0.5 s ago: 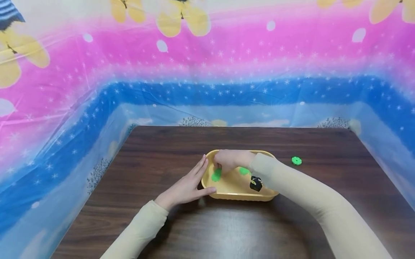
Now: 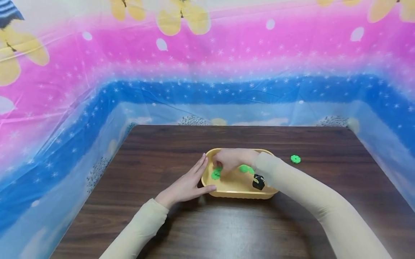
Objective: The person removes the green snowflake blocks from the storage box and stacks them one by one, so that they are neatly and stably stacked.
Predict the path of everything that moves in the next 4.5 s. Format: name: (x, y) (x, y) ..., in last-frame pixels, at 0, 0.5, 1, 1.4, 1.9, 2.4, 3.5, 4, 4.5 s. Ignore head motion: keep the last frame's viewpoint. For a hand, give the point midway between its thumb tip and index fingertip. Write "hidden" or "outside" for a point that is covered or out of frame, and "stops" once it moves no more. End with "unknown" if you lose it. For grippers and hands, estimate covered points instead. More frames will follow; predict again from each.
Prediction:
green snowflake block: (217, 171) (220, 161) (243, 143) (276, 133) (295, 149) (296, 157) stops
right hand: (216, 169) (216, 159) (237, 144) (269, 134) (287, 148) (288, 155) stops

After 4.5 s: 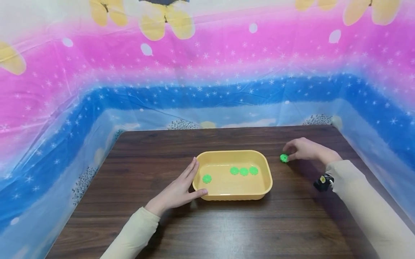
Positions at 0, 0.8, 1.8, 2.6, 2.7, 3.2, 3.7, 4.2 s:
green snowflake block: (207, 179) (207, 179) (207, 179) (205, 180) (205, 179) (210, 179) (214, 178) (217, 175)
right hand: (277, 154) (245, 141) (198, 163) (199, 181) (199, 180) (206, 175) (210, 176) (213, 176)

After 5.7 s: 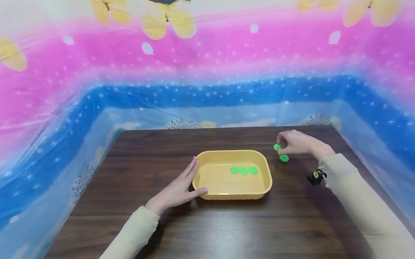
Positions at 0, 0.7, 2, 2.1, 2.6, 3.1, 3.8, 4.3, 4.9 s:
green snowflake block: (278, 147) (284, 157) stops
right hand: (271, 149) (276, 156) (258, 139) (251, 139) (223, 152) (223, 166) (228, 172) stops

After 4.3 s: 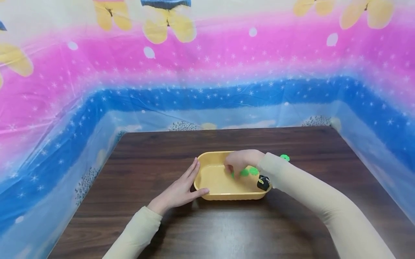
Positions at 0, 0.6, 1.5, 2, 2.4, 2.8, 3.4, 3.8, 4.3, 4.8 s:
green snowflake block: (234, 173) (238, 177) (240, 164) (249, 144) (267, 131) (278, 135) (286, 152) (285, 156) stops
right hand: (228, 174) (230, 172) (232, 159) (242, 141) (260, 128) (272, 132) (279, 147) (279, 151) (281, 151) (278, 155)

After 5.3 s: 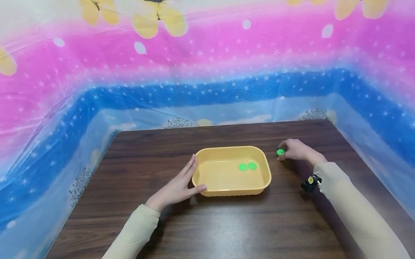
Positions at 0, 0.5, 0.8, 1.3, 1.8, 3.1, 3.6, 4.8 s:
right hand: (270, 152) (270, 152) (270, 153) (270, 153) (270, 152) (236, 144) (230, 157) (238, 170)

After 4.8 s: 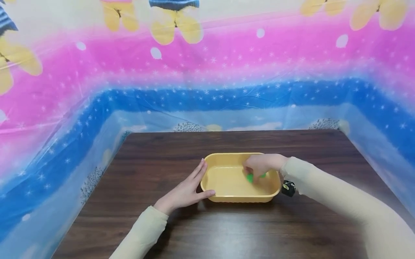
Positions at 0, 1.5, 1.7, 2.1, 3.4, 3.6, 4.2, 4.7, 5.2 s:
green snowflake block: (251, 178) (276, 145) (286, 144) (293, 153) (290, 160) stops
right hand: (247, 176) (270, 143) (280, 142) (288, 149) (283, 158) (278, 160) stops

